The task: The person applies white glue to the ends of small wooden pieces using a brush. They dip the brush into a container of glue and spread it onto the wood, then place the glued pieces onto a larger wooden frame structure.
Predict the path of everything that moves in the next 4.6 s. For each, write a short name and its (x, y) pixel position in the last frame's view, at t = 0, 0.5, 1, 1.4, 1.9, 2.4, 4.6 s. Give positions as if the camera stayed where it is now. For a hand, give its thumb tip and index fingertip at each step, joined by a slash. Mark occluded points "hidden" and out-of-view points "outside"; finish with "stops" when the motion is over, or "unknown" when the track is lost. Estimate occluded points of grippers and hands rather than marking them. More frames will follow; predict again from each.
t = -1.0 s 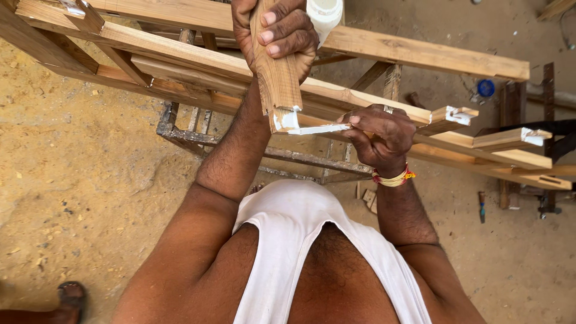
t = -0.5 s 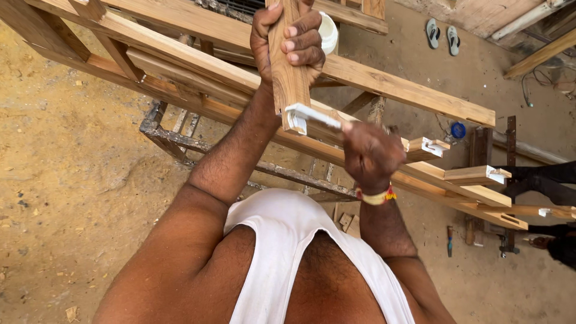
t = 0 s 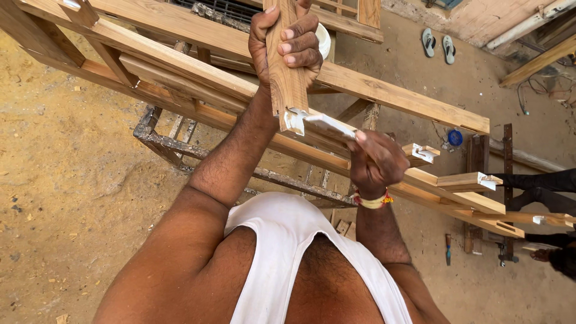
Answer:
short wooden piece with tenon end: (285, 61) (288, 64) (286, 63) (287, 52) (282, 19) (278, 13) hidden
flat wooden glue applicator stick: (344, 130) (324, 121) (323, 148) (320, 153) (315, 148) (351, 147) (358, 119)
left hand: (272, 8)/outside (278, 7)/outside (274, 0)/(297, 4) outside outside outside unknown
right hand: (350, 140)/(355, 135) (340, 133)/(344, 127) (333, 166)/(333, 147) (326, 180)/(334, 159) (312, 172)/(322, 158) (347, 166)/(371, 151) (362, 137)/(372, 124)

